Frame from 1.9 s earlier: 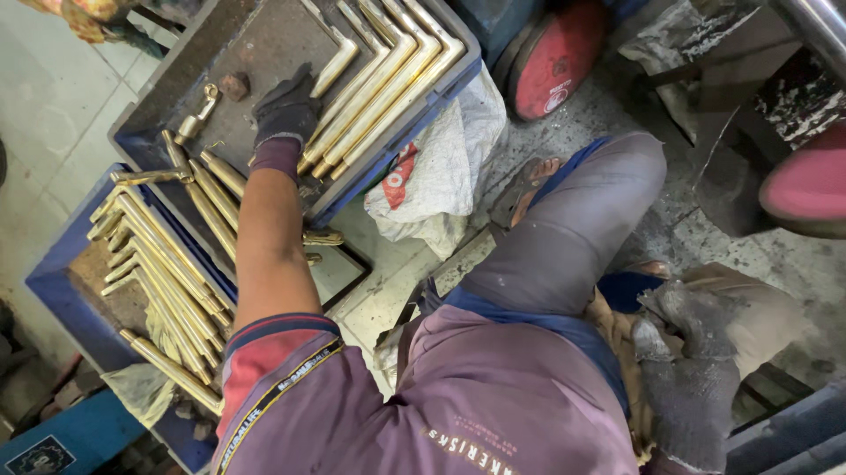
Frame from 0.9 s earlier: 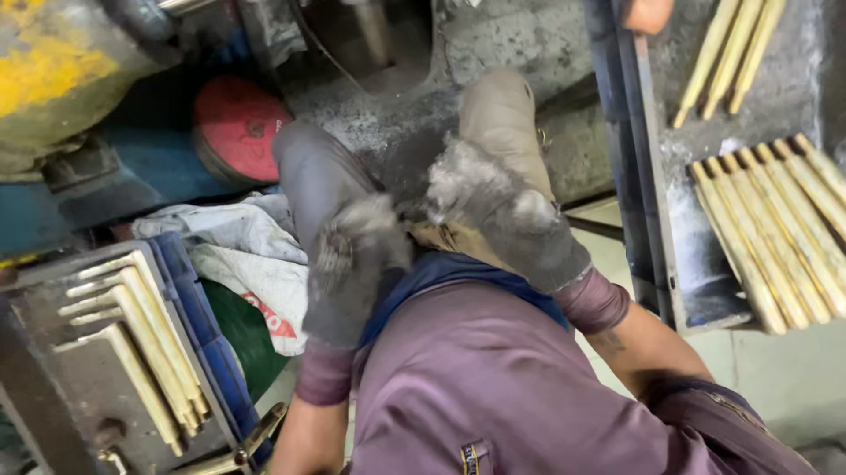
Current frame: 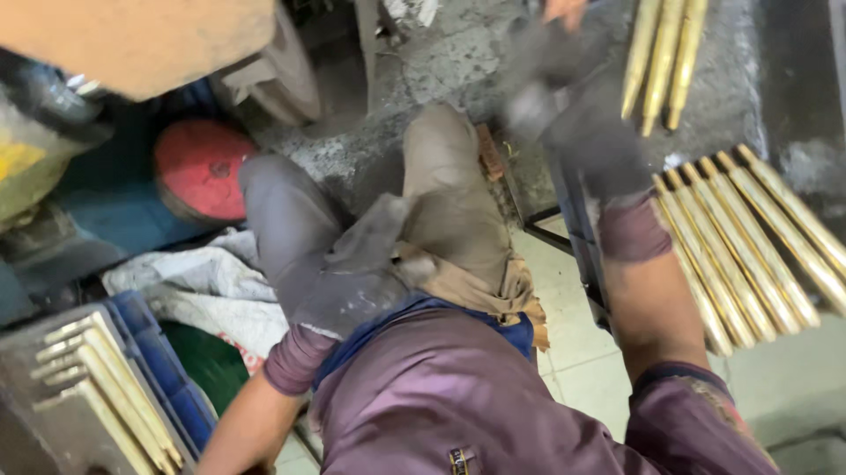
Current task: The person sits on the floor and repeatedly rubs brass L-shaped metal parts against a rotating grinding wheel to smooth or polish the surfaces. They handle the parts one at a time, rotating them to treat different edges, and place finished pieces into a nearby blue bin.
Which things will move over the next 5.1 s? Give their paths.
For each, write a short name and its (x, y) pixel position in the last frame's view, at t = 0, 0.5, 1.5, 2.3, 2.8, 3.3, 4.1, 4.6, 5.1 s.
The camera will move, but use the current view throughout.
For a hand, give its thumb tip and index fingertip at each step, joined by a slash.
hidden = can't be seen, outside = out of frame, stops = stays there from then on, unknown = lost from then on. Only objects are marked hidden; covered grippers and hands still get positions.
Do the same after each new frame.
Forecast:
L-shaped brass part: (690, 274) (690, 274) (690, 274) (690, 274) (690, 274) (690, 244) (354, 202) (333, 255) (317, 229)
orange polishing compound bar: (566, 11) (499, 64) (380, 160) (563, 45) (563, 1) stops
left hand: (417, 267)/(404, 213) (407, 224)/(415, 195) (355, 170)/(352, 149) (274, 255)/(261, 221) (242, 195)/(266, 173) (279, 174)/(293, 151) (306, 202)/(314, 180) (262, 190)/(282, 178) (291, 171)/(306, 164)
right hand: (515, 95)/(515, 55) (604, 106)/(617, 106) (384, 177)/(383, 159) (558, 38)/(579, 32) (675, 196)/(678, 189) (708, 254)/(704, 248) (353, 258)/(346, 207) (416, 252)/(415, 215) (333, 223)/(325, 204)

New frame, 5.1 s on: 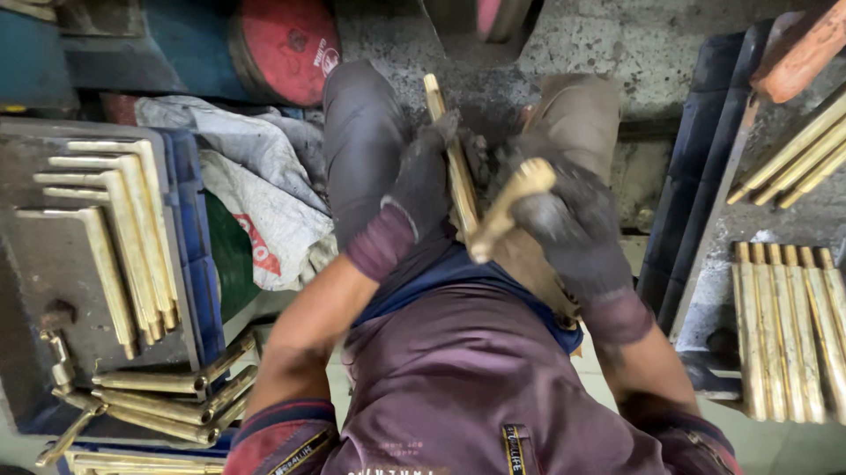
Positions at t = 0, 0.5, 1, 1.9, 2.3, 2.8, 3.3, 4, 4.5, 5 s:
L-shaped brass part: (464, 195) (475, 143) (465, 157) (406, 109) (418, 71) (392, 137) (428, 97) (416, 79) (421, 69) (399, 77)
orange polishing compound bar: (802, 55) (802, 55) (802, 55) (802, 55) (802, 55) (802, 55) (653, 91) (498, 128) (552, 116) (819, 40)
left hand: (449, 120)/(469, 119) (477, 129)/(468, 109) (449, 133)/(453, 134) (376, 53)/(388, 54) (384, 2)/outside (374, 74)/(384, 76) (408, 50)/(421, 51) (377, 32)/(386, 26) (379, 7)/outside outside/(375, 3)
right hand: (521, 210)/(522, 187) (496, 88)/(493, 79) (501, 99)/(507, 82) (513, 100)/(509, 83) (504, 93)/(498, 85) (683, 164)/(688, 136) unknown

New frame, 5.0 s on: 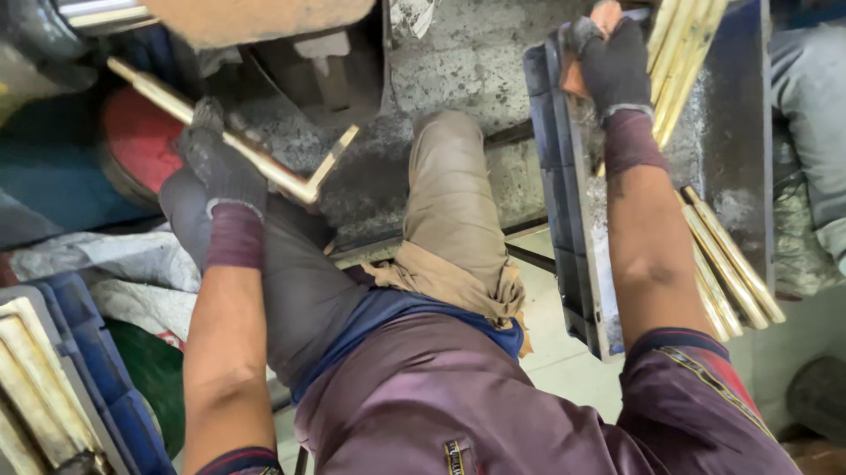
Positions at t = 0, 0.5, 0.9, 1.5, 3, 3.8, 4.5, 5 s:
L-shaped brass part: (264, 165) (318, 250) (288, 274) (255, 184) (297, 166) (304, 155) (270, 248) (232, 331)
orange polishing compound bar: (590, 46) (558, 84) stops
left hand: (205, 109)/(214, 110) (280, 190)/(295, 187) (238, 215)/(250, 202) (198, 157)/(213, 137) (296, 163)/(287, 144) (297, 151)/(287, 134) (207, 206)/(226, 193) (157, 320)/(167, 291)
right hand: (592, 15)/(612, 9) (673, 240)/(571, 151) (437, 280)/(430, 241) (349, 162)/(333, 155) (382, 140)/(369, 132) (381, 142)/(378, 124) (400, 229)/(406, 191) (389, 255)/(389, 223)

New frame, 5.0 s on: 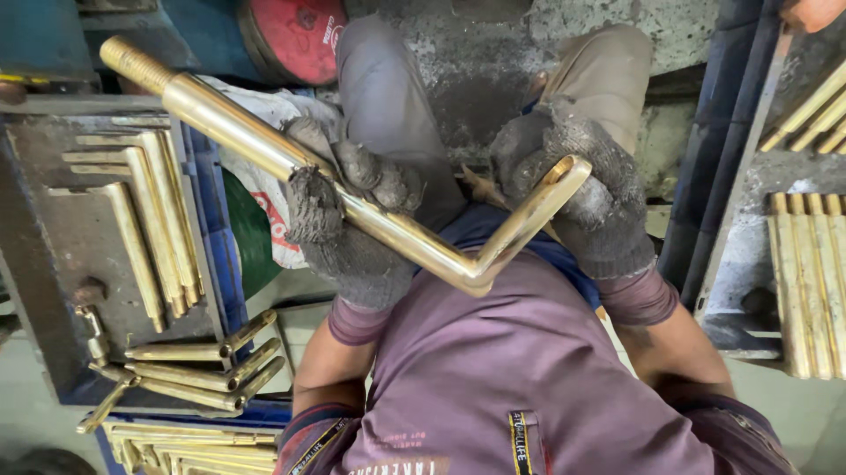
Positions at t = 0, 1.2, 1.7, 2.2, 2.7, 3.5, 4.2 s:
L-shaped brass part: (370, 218) (469, 140) (464, 69) (456, 55) (461, 159) (775, 158) (736, 225)
left hand: (309, 184)/(321, 155) (469, 142)/(462, 120) (467, 50)/(460, 33) (473, 25)/(468, 3) (427, 190)/(420, 166) (702, 274)/outside (812, 213)/outside
right hand: (550, 176)/(560, 137) (531, 68)/(510, 32) (518, 6)/(491, 8) (510, 3)/(486, 8) (554, 107)/(542, 65) (773, 104)/(689, 104) (672, 233)/(667, 197)

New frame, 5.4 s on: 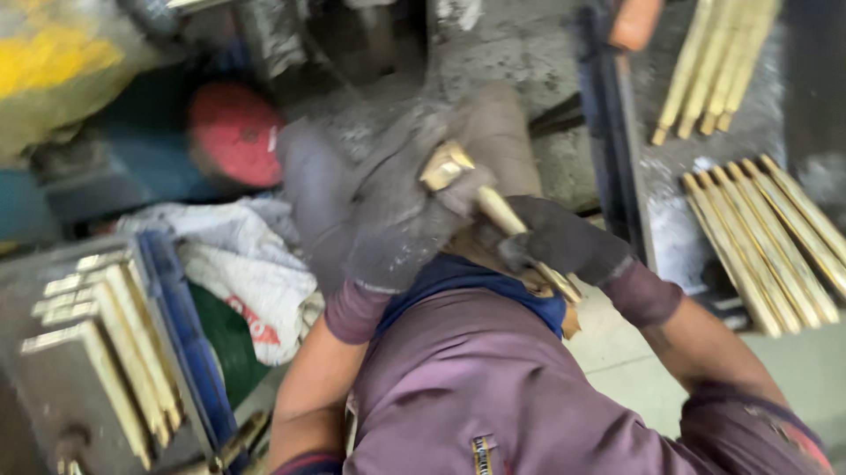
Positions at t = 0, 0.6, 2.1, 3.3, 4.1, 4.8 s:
L-shaped brass part: (496, 208) (445, 201) (479, 137) (529, 215) (447, 164) (408, 157)
left hand: (473, 181)/(446, 131) (405, 148)/(396, 123) (419, 132)/(415, 114) (430, 222)/(425, 186) (397, 115)/(407, 124) (398, 115)/(404, 120)
right hand: (501, 254)/(479, 229) (471, 252)/(467, 256) (477, 163)/(476, 170) (550, 263)/(510, 265) (433, 142)/(411, 150) (395, 137)/(400, 153)

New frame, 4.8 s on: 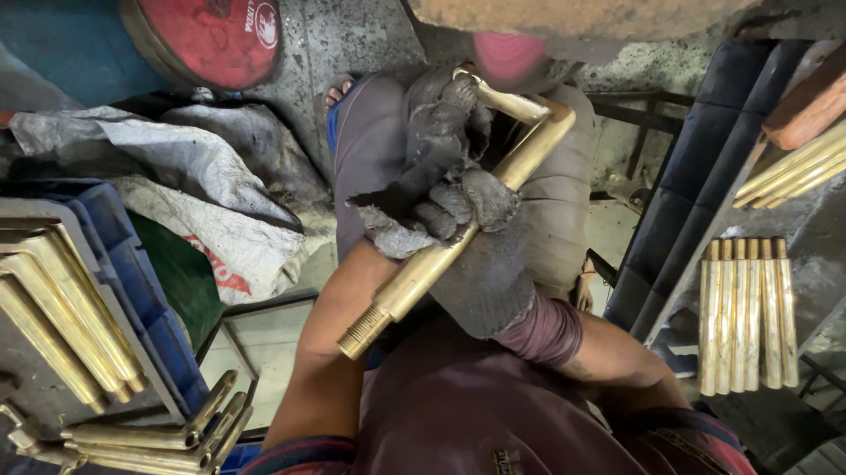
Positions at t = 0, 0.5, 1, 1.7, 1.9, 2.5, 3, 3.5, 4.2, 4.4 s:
L-shaped brass part: (489, 198) (470, 194) (442, 189) (393, 150) (467, 227) (653, 401) (651, 384) (577, 229) (473, 186) (462, 180)
left hand: (477, 111)/(477, 115) (397, 269)/(398, 264) (395, 254)/(396, 240) (427, 115)/(419, 95) (407, 133)/(394, 104) (520, 375)/(517, 357) (542, 370)/(543, 343) (467, 130)/(473, 132) (447, 174)/(444, 160) (410, 238)/(404, 220)
right hand: (498, 193)/(496, 213) (454, 174)/(456, 191) (373, 206)/(401, 168) (383, 113)/(381, 135) (454, 198)/(446, 218) (647, 468)/(566, 387) (640, 425)/(597, 393) (593, 255)/(557, 243) (456, 178)/(449, 178) (397, 216)/(421, 171)

